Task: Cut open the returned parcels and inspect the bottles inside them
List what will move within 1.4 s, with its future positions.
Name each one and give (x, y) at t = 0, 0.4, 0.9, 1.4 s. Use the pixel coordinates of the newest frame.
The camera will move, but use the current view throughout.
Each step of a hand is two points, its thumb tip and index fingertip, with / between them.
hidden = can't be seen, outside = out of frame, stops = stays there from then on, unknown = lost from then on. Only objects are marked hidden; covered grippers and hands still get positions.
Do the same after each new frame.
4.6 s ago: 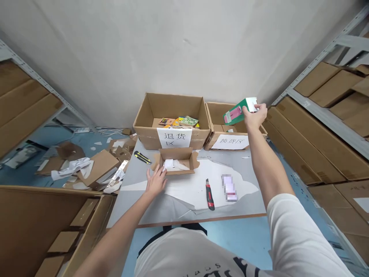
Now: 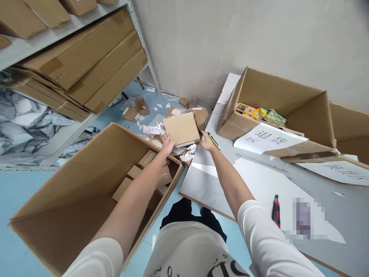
left hand: (175, 143)/(172, 133) (186, 156)/(182, 145) (174, 182)/(168, 173) (115, 245)/(110, 237)
right hand: (199, 145)/(201, 131) (222, 166)/(224, 155) (214, 168)/(213, 161) (183, 162)/(184, 152)

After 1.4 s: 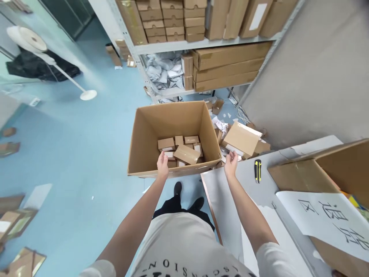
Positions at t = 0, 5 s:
taped cardboard parcel: (187, 154) (272, 239)
left hand: (164, 154)/(162, 150) (235, 210)/(236, 205)
right hand: (229, 154)/(233, 150) outside

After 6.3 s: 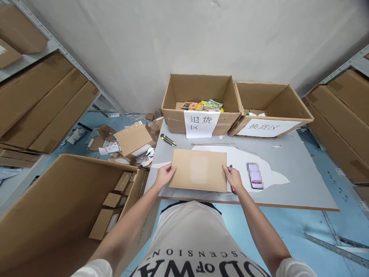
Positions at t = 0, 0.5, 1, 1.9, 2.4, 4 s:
left hand: (177, 168)/(177, 164) (178, 166)/(178, 163) (174, 167)/(175, 163) (175, 178)/(176, 174) (177, 168)/(176, 163) (174, 169)/(175, 163)
right hand: (224, 167)/(222, 175) (222, 164)/(221, 171) (229, 169)/(224, 168) (224, 182)/(222, 180) (225, 167)/(223, 169) unknown

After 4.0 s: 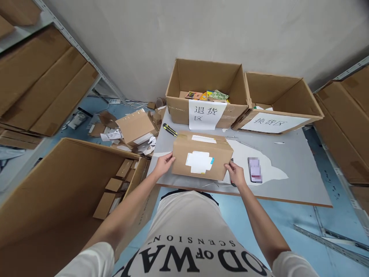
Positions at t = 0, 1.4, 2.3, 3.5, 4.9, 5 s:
red and black utility knife: (232, 177) (232, 177) (232, 177) (233, 169) (184, 149) (183, 149)
left hand: (176, 158)/(177, 153) (178, 173)/(179, 166) (180, 147)/(179, 149) (179, 152)/(174, 145) (191, 171)/(190, 158) (191, 171)/(190, 158)

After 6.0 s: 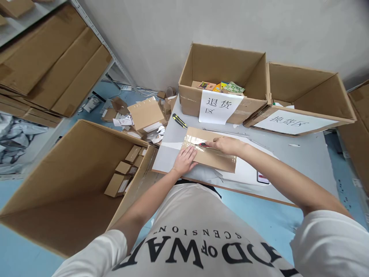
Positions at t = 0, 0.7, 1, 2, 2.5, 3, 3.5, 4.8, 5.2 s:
red and black utility knife: (206, 145) (244, 153) (251, 159) (245, 169) (247, 172) (248, 187) (259, 196) (251, 161) (245, 131)
left hand: (197, 163)/(197, 151) (197, 162)/(198, 151) (197, 163)/(198, 151) (210, 167)/(207, 146) (210, 167)/(206, 146) (210, 169)/(207, 147) (210, 169)/(207, 147) (184, 130)/(188, 130) (182, 159)/(185, 154)
right hand: (219, 146)/(206, 144) (259, 156)/(239, 153) (275, 169)/(252, 159) (250, 174)/(250, 166) (253, 178)/(250, 169) (253, 190)/(249, 180) (263, 201)/(260, 190) (252, 161)/(249, 161) (245, 130)/(243, 130)

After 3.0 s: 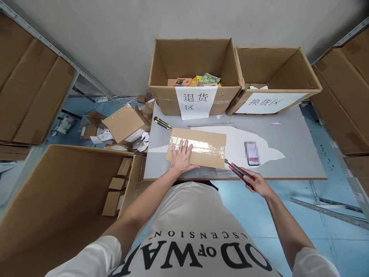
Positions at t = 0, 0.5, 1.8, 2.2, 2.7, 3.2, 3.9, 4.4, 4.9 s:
taped cardboard parcel: (197, 148) (196, 148) (199, 144) (198, 142) (198, 144) (199, 144) (199, 144) (200, 141) (196, 141)
red and black utility knife: (239, 173) (250, 180) (236, 149) (226, 120) (218, 117) (230, 140) (221, 173) (234, 133) (224, 123)
left hand: (200, 165)/(192, 144) (199, 165)/(193, 144) (165, 132)/(170, 131) (169, 162)/(172, 155) (176, 170)/(180, 165) (173, 141)/(177, 140) (185, 106)/(192, 114) (167, 139)/(170, 135) (171, 156)/(168, 150)
right hand: (244, 176)/(239, 167) (254, 183)/(250, 173) (237, 148)/(235, 148) (226, 119)/(224, 119) (217, 116)/(216, 117) (230, 142)/(230, 142) (225, 174)/(221, 170) (233, 133)/(234, 135) (225, 123)/(226, 124)

